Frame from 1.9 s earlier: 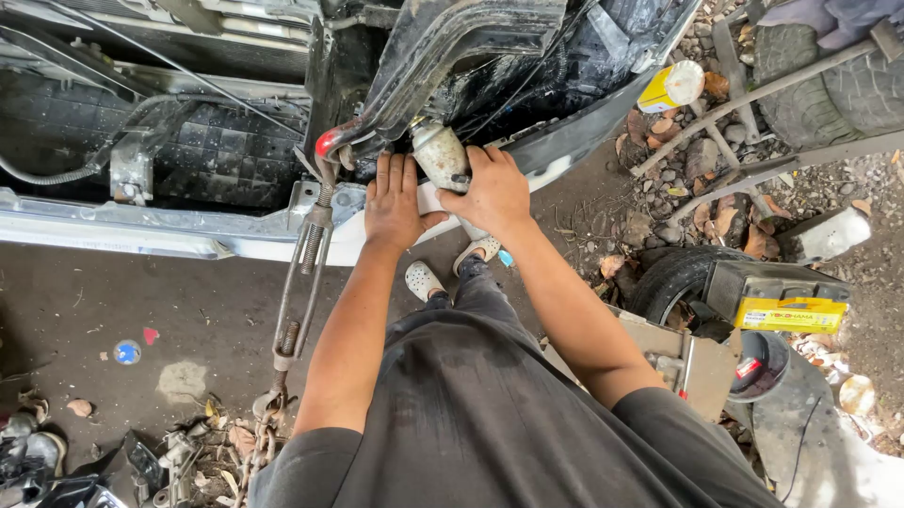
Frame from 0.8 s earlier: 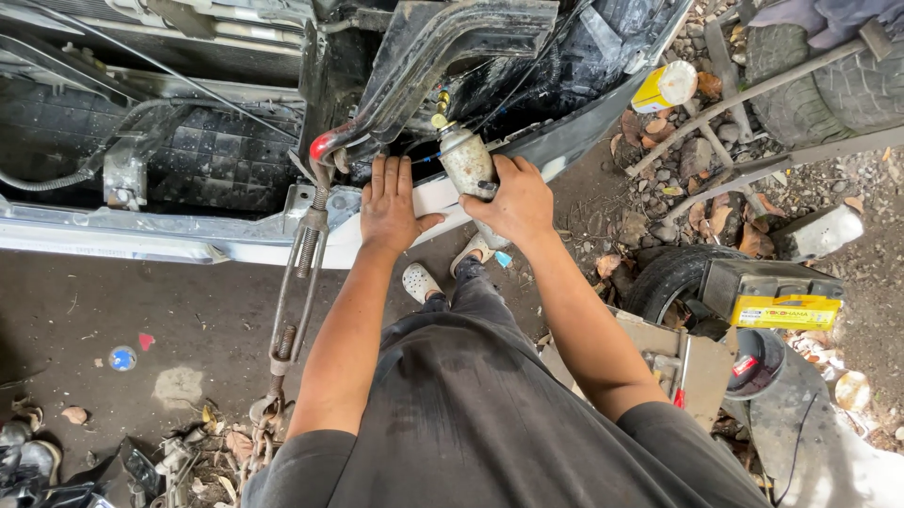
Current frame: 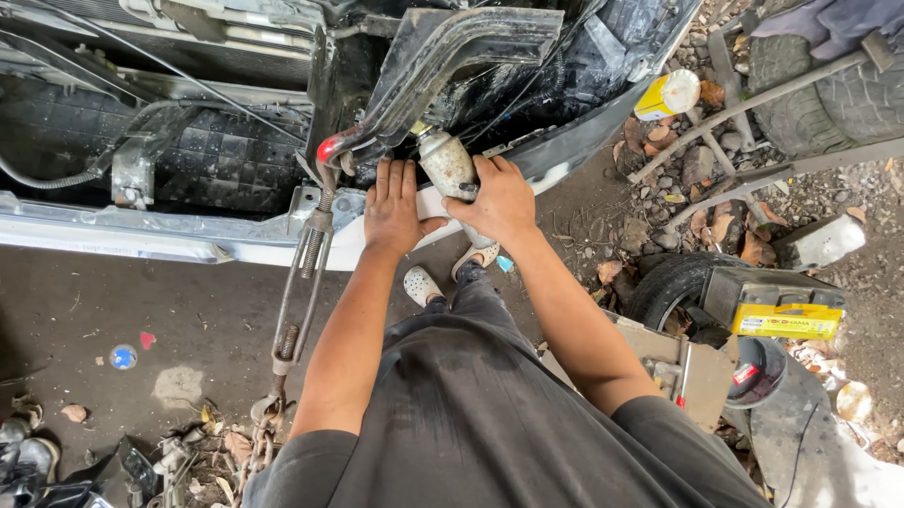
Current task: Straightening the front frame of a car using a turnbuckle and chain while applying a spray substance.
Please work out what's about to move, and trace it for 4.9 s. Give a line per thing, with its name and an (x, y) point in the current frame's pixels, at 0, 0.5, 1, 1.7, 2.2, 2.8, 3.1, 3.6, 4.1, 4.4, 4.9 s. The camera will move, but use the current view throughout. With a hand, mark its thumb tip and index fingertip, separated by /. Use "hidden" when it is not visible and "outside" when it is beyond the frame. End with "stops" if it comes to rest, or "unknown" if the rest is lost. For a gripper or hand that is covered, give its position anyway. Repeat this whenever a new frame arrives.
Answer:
dirty white gas canister with brass torch nozzle: (449, 167) (457, 168) (435, 165) (471, 170) (441, 163) (446, 166) (471, 169) (461, 169) (454, 165) (476, 171) (477, 194)
right hand: (448, 204)/(475, 161) (457, 208)/(482, 166) (436, 201)/(461, 166) (468, 208)/(498, 171) (440, 200)/(467, 160) (447, 205)/(471, 166) (468, 205)/(495, 166) (460, 207)/(487, 170) (451, 203)/(477, 165) (472, 206)/(502, 168) (472, 202)/(491, 180)

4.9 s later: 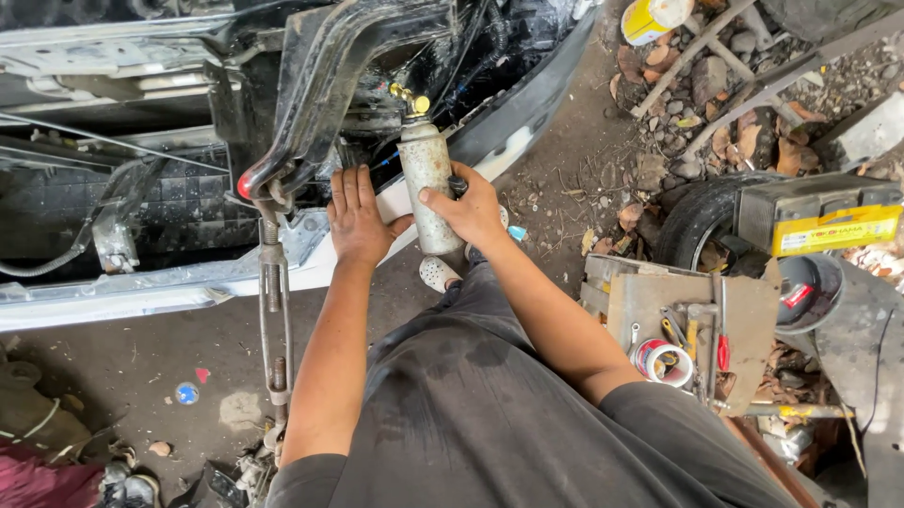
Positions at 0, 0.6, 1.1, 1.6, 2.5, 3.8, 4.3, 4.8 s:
dirty white gas canister with brass torch nozzle: (429, 183) (407, 186) (406, 182) (394, 183) (401, 185) (396, 182) (418, 190) (395, 192)
left hand: (415, 221)/(359, 166) (399, 229)/(360, 165) (404, 225)/(359, 165) (395, 226)/(356, 168) (401, 224)/(357, 166) (400, 225)/(356, 167) (412, 227)/(357, 171) (401, 228)/(355, 171)
right hand: (423, 194)/(444, 164) (404, 209)/(424, 161) (405, 215)/(429, 163) (395, 221)/(416, 167) (401, 220)/(426, 169) (396, 217)/(420, 166) (412, 220)/(436, 172) (396, 222)/(417, 170)

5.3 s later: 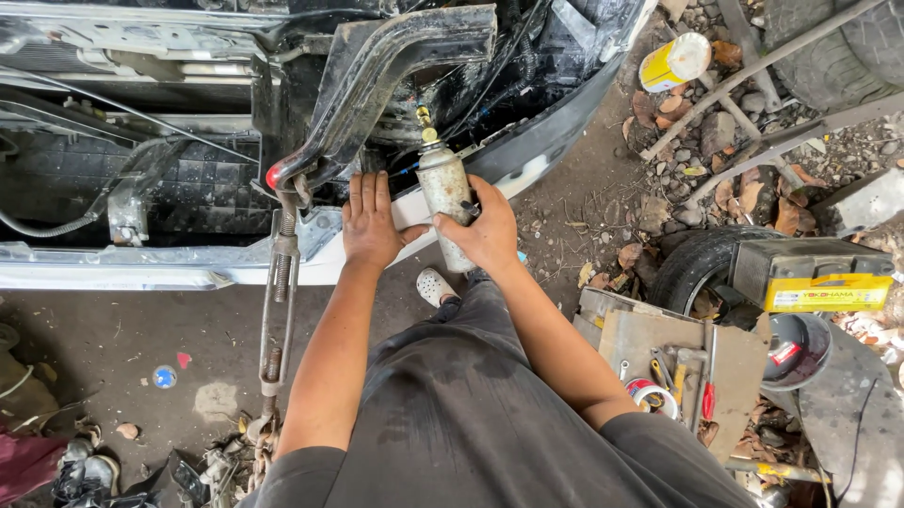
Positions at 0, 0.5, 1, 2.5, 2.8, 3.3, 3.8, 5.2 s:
dirty white gas canister with brass torch nozzle: (446, 198) (415, 191) (439, 193) (415, 189) (418, 188) (428, 189) (416, 186) (426, 192)
right hand: (438, 221)/(468, 178) (415, 220)/(438, 174) (432, 218)/(462, 173) (412, 213)/(440, 167) (414, 214)/(442, 170) (423, 215)/(453, 172) (412, 215)/(440, 170) (422, 212)/(447, 168)

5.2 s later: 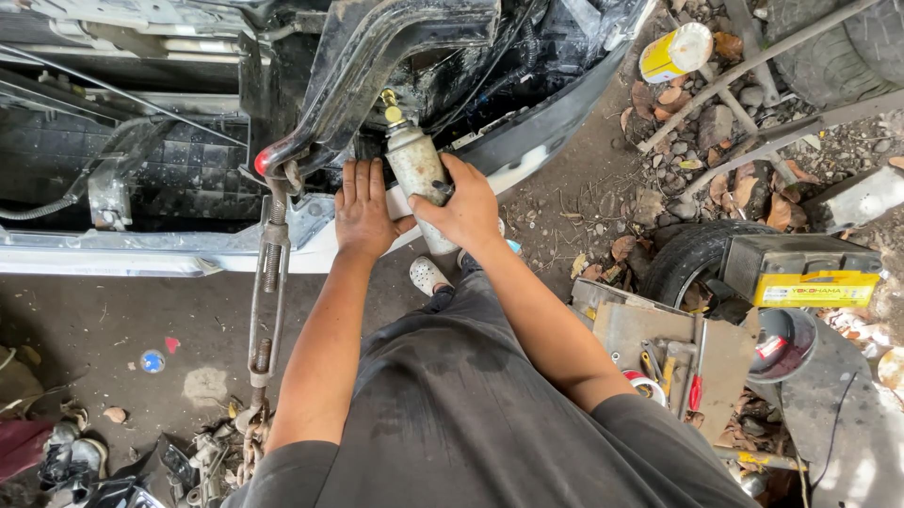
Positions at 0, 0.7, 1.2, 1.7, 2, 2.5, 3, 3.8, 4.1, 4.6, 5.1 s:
dirty white gas canister with brass torch nozzle: (420, 181) (442, 177) (507, 148) (503, 112) (480, 106) (473, 90) (475, 101) (476, 93) stops
left hand: (415, 225)/(372, 159) (424, 220)/(376, 157) (438, 182)/(391, 147) (451, 157)/(417, 151) (434, 157)/(411, 158) (429, 157)/(409, 158) (427, 152)/(410, 157) (429, 152)/(413, 157) (427, 154)/(411, 159) (426, 156)/(411, 160) (426, 162)/(412, 164)
right hand: (414, 201)/(441, 156) (439, 194)/(462, 153) (513, 151)/(512, 131) (514, 104)/(503, 100) (491, 93)/(480, 96) (482, 70)/(466, 74) (487, 83)/(471, 90) (485, 77)/(470, 77) stops

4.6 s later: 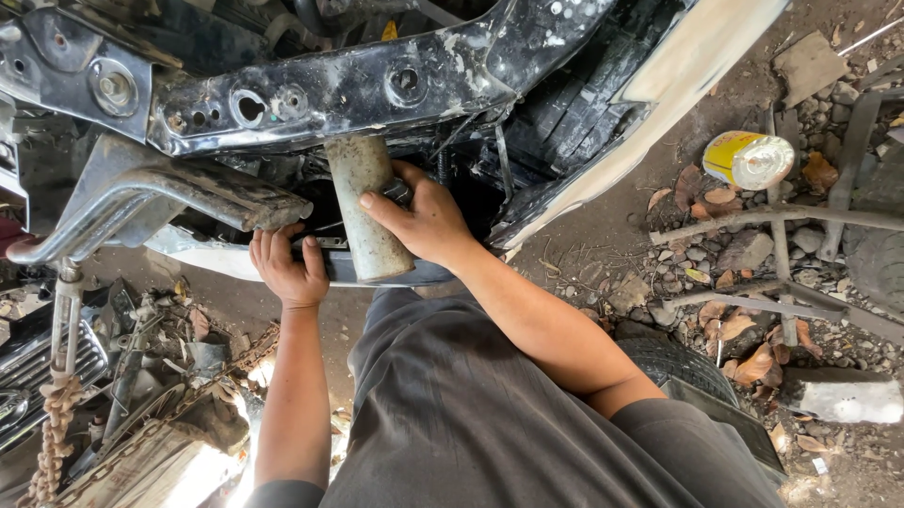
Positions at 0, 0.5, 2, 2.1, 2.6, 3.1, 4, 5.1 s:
dirty white gas canister with brass torch nozzle: (366, 203) (371, 199) (369, 204) (369, 205) (373, 207) (378, 208) (376, 201) (388, 221)
left hand: (309, 234)/(300, 226) (310, 237)/(302, 229) (312, 234)/(303, 226) (311, 232)/(304, 225) (314, 228)/(302, 218) (315, 231)/(304, 217) (311, 233)/(301, 231) (362, 240)/(356, 231)
right hand: (364, 202)/(388, 166) (366, 195)/(391, 162) (366, 203)/(387, 164) (367, 205)/(385, 165) (372, 205)/(390, 168) (378, 201)/(395, 170) (377, 191)/(396, 159) (389, 220)/(398, 191)

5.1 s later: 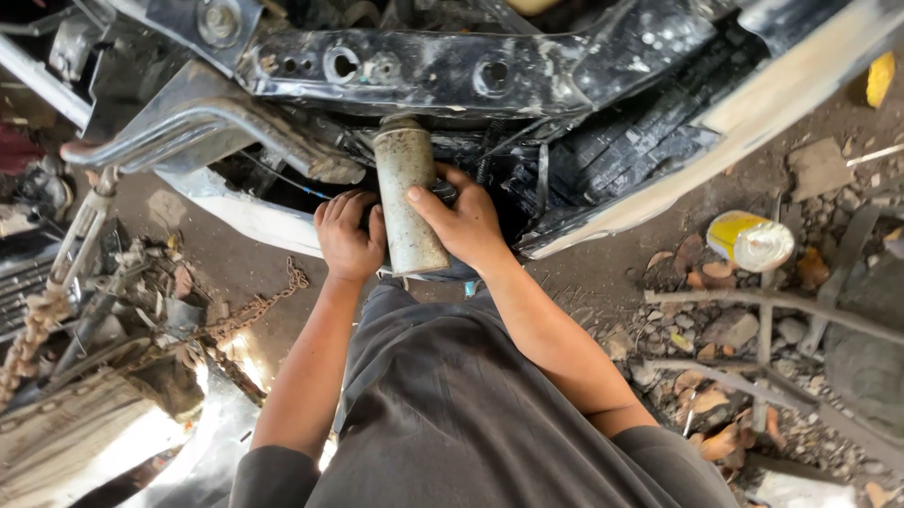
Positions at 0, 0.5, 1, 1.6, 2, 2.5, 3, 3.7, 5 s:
dirty white gas canister with brass torch nozzle: (410, 195) (411, 200) (419, 191) (412, 212) (392, 209) (383, 214) (384, 213) (389, 199) (386, 196)
left hand: (378, 207)/(374, 197) (373, 214)/(367, 206) (371, 215)/(364, 210) (362, 228)/(357, 224) (349, 230)/(346, 224) (338, 229)/(341, 225) stops
right hand: (412, 193)/(426, 170) (413, 204)/(427, 176) (424, 188)/(428, 169) (421, 202)/(423, 183) (397, 207)/(409, 178) (383, 214)/(395, 183) (386, 213)/(396, 182) (392, 197)/(405, 170) (387, 197)/(405, 167)

